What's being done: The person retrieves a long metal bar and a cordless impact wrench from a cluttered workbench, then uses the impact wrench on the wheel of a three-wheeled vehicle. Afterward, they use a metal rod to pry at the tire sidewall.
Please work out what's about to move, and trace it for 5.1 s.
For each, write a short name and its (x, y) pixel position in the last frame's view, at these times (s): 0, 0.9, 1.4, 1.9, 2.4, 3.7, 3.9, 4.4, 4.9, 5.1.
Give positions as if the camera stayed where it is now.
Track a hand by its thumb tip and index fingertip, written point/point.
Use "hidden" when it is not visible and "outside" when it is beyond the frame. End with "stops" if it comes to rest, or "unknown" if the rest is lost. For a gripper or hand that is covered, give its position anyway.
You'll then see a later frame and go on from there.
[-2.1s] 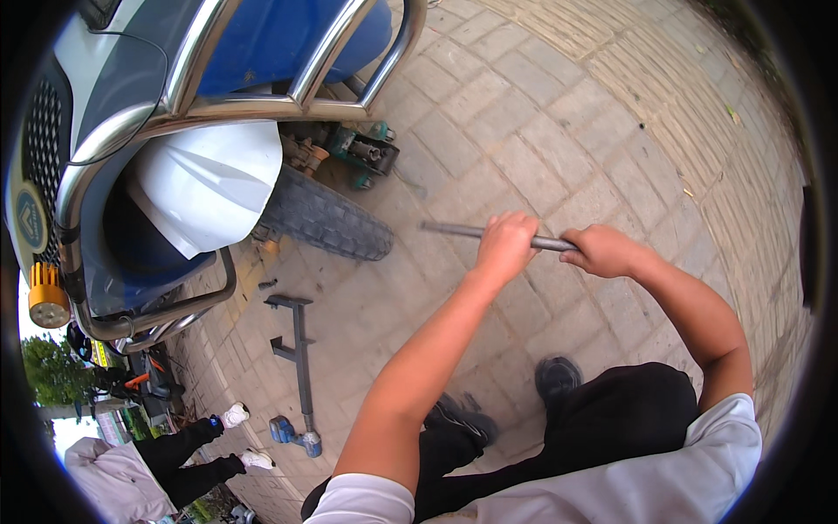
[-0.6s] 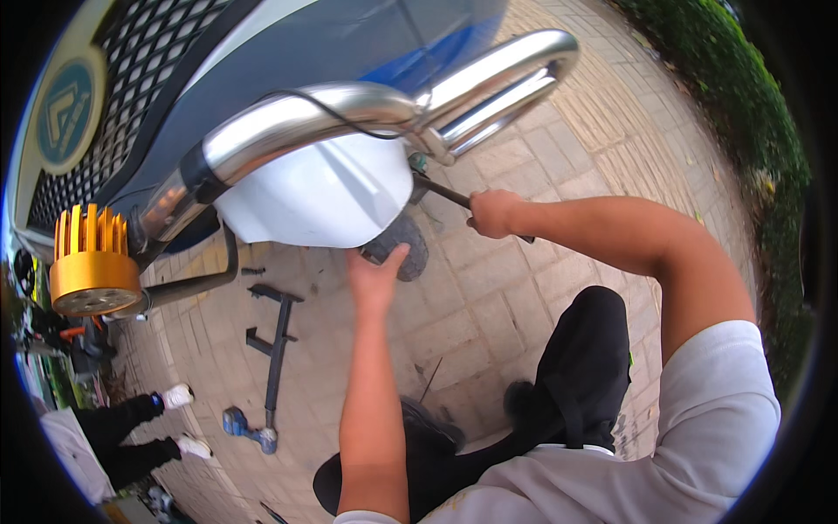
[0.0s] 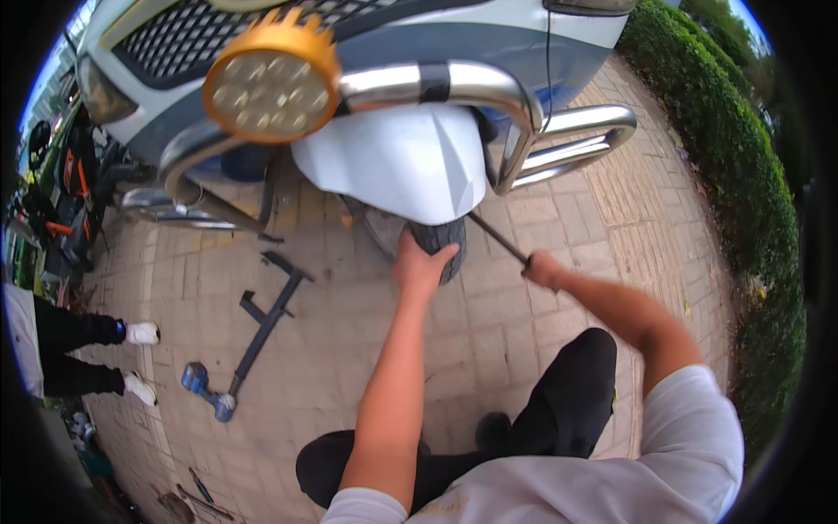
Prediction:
long metal rod: (508, 246) (518, 256) (521, 255) (520, 214) (518, 265) hidden hidden hidden (514, 287) (514, 287)
three-wheeler wheel with black tire: (416, 238) (401, 222) (403, 227) (401, 223) (399, 222) (402, 216) (405, 214) (398, 221) (403, 218) (392, 224)
left hand: (454, 247)/(409, 222) (468, 251)/(420, 237) (466, 256)/(430, 252) (464, 250)/(435, 246) (469, 250)/(440, 245) (471, 263)/(443, 244) (474, 265)/(453, 242) (474, 267)/(436, 248) (460, 288)/(428, 266) (462, 276)/(429, 252)
right hand: (520, 273)/(528, 270) (522, 270)/(534, 265) (526, 272)/(536, 269) (524, 247)/(537, 247) (521, 281)/(531, 278) (443, 238)/(487, 200) (454, 235)/(491, 201) (436, 239)/(483, 190) (441, 270)/(484, 233) (437, 246)/(484, 202)

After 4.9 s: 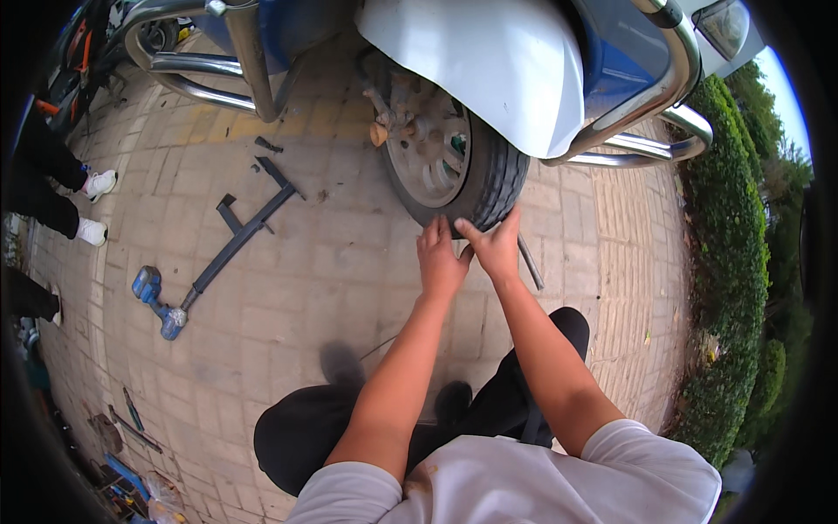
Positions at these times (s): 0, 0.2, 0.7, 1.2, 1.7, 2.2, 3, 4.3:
three-wheeler wheel with black tire: (448, 151) (446, 148) (448, 145) (447, 147) (447, 150) (420, 150) stops
left hand: (471, 243)/(447, 211) (483, 230)/(460, 195) (473, 239)/(464, 206) (472, 244)/(464, 210) (468, 243)/(460, 206) (422, 265)/(409, 251) unknown
right hand: (465, 217)/(514, 195) (478, 189)/(532, 163) (480, 194)/(519, 182) (481, 185)/(521, 173) (476, 185)/(522, 165) (464, 261)/(492, 259) (141, 382)/(158, 358) unknown

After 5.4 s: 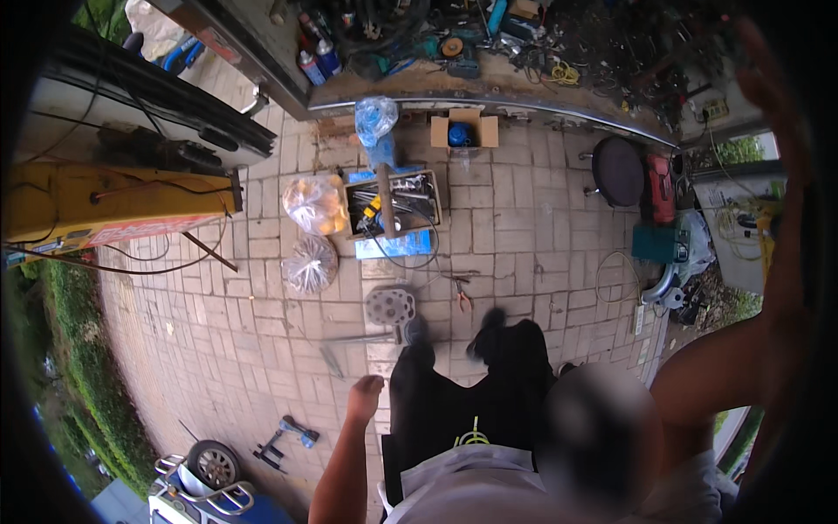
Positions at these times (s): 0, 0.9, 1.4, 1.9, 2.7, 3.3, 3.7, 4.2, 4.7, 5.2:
orange-handled needle-nose pliers: (462, 296) (462, 296) (462, 296) (462, 296) (462, 296) (462, 296) (462, 296) (465, 285) (493, 231) (442, 288)
silver strip of round tire patches: hidden (409, 182) (409, 182) (397, 191) (393, 192) (387, 198) (387, 198) hidden hidden hidden
left hand: (378, 380)/(379, 382) (502, 279)/(505, 280) (493, 270)/(495, 268) (501, 274)/(500, 269) (499, 268)/(498, 266) (502, 269)/(500, 267) (475, 269)/(475, 267) (469, 270)/(463, 267) (502, 395)/(499, 397) (517, 418)/(521, 414)

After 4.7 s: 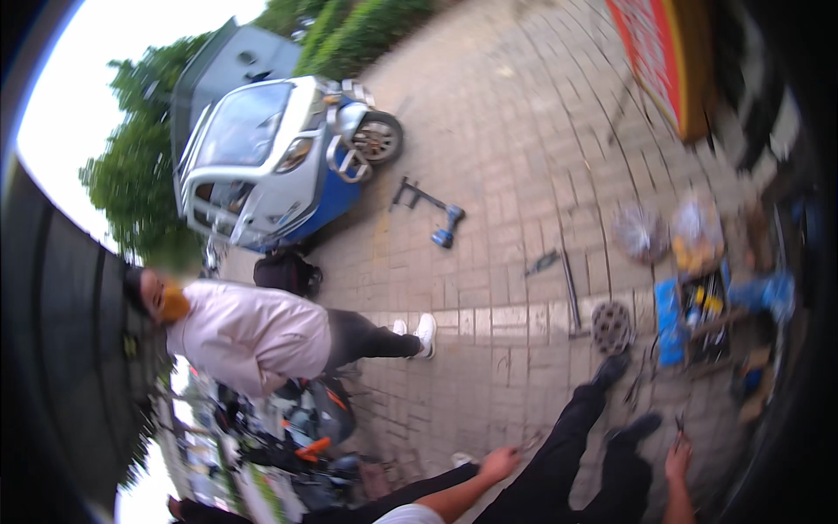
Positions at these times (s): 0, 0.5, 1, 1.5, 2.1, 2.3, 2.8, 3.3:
orange-handled needle-nose pliers: (681, 434) (683, 418) (630, 393) (617, 421) (604, 447) (639, 488) outside hidden
left hand: (522, 457)/(517, 452) (487, 466)/(487, 467) (475, 466)/(474, 466) (467, 424)/(471, 430) (455, 380)/(457, 384) (490, 363)/(491, 363) (657, 398)/(649, 390) unknown
right hand: (673, 447)/(680, 433) (683, 418)/(690, 394) (640, 409)/(636, 407) (605, 400)/(603, 417) (608, 444)/(604, 462) (629, 485)/(624, 494) outside unknown

